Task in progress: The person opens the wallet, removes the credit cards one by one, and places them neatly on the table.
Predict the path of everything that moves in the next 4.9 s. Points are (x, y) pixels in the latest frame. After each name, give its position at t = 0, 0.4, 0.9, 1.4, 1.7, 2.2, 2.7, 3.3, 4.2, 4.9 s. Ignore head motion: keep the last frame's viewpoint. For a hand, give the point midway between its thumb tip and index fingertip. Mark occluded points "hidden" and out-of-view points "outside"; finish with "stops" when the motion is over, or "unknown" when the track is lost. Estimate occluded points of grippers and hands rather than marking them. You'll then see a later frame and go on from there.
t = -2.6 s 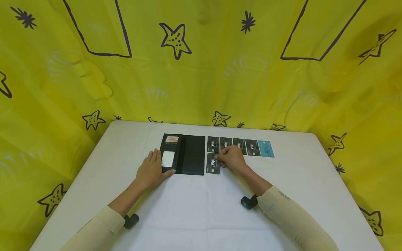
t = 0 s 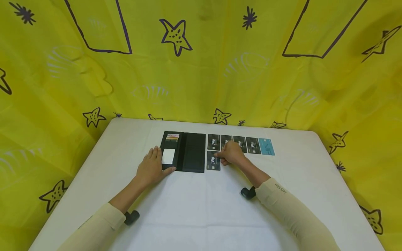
right hand: (220, 158) (220, 157) (221, 157) (216, 151) (206, 142) (188, 139) (180, 141) stops

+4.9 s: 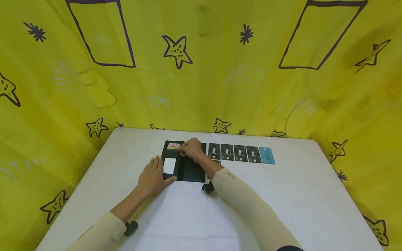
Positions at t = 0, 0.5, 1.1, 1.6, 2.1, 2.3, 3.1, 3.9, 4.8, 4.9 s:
black VIP card: hidden hidden (173, 151) (173, 151) (173, 151) (173, 150) (173, 149) (173, 145) stops
right hand: (181, 149) (182, 148) (181, 151) (181, 151) (181, 150) (181, 150) (180, 150) (180, 140) stops

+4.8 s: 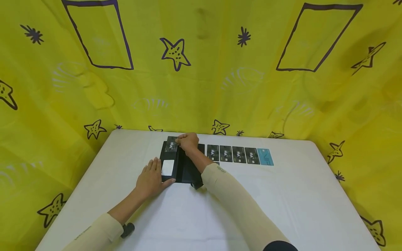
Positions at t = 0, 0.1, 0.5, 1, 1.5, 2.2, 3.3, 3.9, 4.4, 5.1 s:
black VIP card: (171, 144) (172, 144) (173, 142) (176, 144) (181, 151) (193, 158) (216, 170) (228, 174) stops
right hand: (179, 140) (179, 139) (182, 136) (185, 137) (190, 143) (202, 150) (226, 163) (236, 167) stops

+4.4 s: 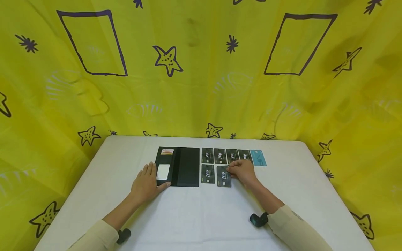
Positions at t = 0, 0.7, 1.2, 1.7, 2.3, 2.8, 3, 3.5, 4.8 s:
right hand: (231, 169) (230, 169) (230, 171) (230, 171) (227, 165) (206, 158) (198, 157) (184, 155) (177, 155)

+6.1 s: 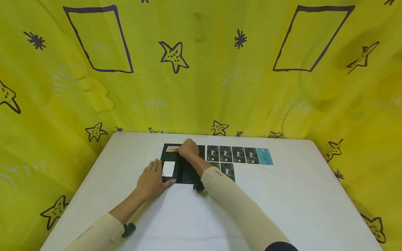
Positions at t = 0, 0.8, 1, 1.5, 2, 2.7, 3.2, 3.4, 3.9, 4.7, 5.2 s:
gold VIP card: (172, 150) (172, 149) (172, 148) (172, 146) (175, 141) (181, 143) (182, 147) (183, 148) (190, 153) (202, 161) (208, 165)
right hand: (181, 150) (181, 148) (181, 148) (183, 143) (185, 136) (191, 136) (192, 140) (193, 141) (199, 143) (210, 152) (216, 156)

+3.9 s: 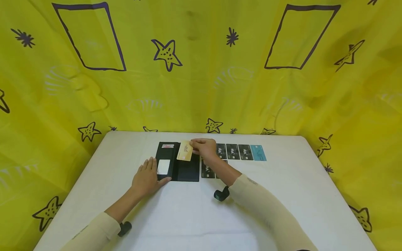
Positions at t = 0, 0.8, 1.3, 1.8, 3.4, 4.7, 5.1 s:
gold VIP card: (185, 151) (197, 159) (203, 162) (211, 167) (239, 173) (236, 169) (237, 170)
right hand: (194, 141) (204, 149) (210, 153) (219, 157) (245, 163) stops

